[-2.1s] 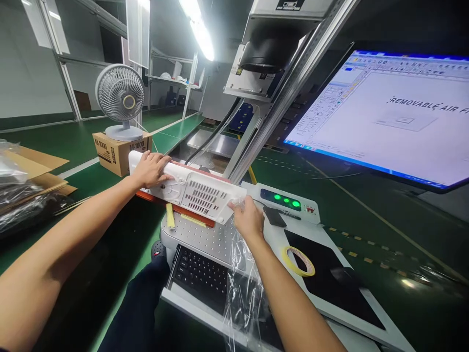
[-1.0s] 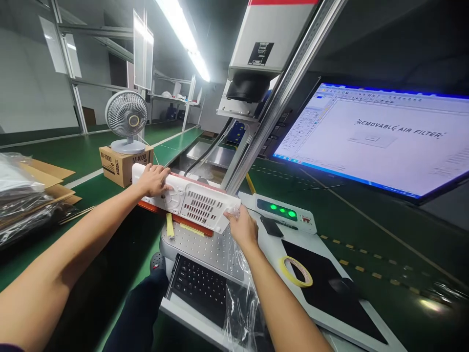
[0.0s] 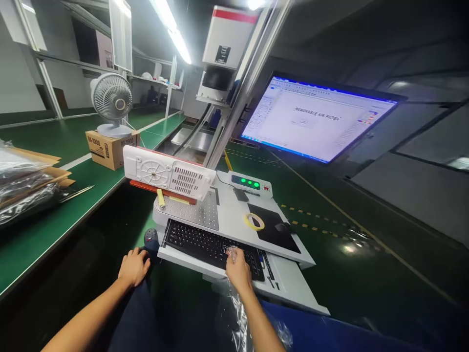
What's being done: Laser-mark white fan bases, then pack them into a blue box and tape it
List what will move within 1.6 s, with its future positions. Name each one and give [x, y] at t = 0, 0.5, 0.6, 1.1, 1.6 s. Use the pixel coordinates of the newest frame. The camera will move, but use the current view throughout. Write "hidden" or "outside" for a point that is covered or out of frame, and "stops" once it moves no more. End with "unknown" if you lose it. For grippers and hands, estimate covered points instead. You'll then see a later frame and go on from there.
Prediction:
clear plastic bag: [240, 318] [234, 291] [233, 290] [231, 283] [232, 279]

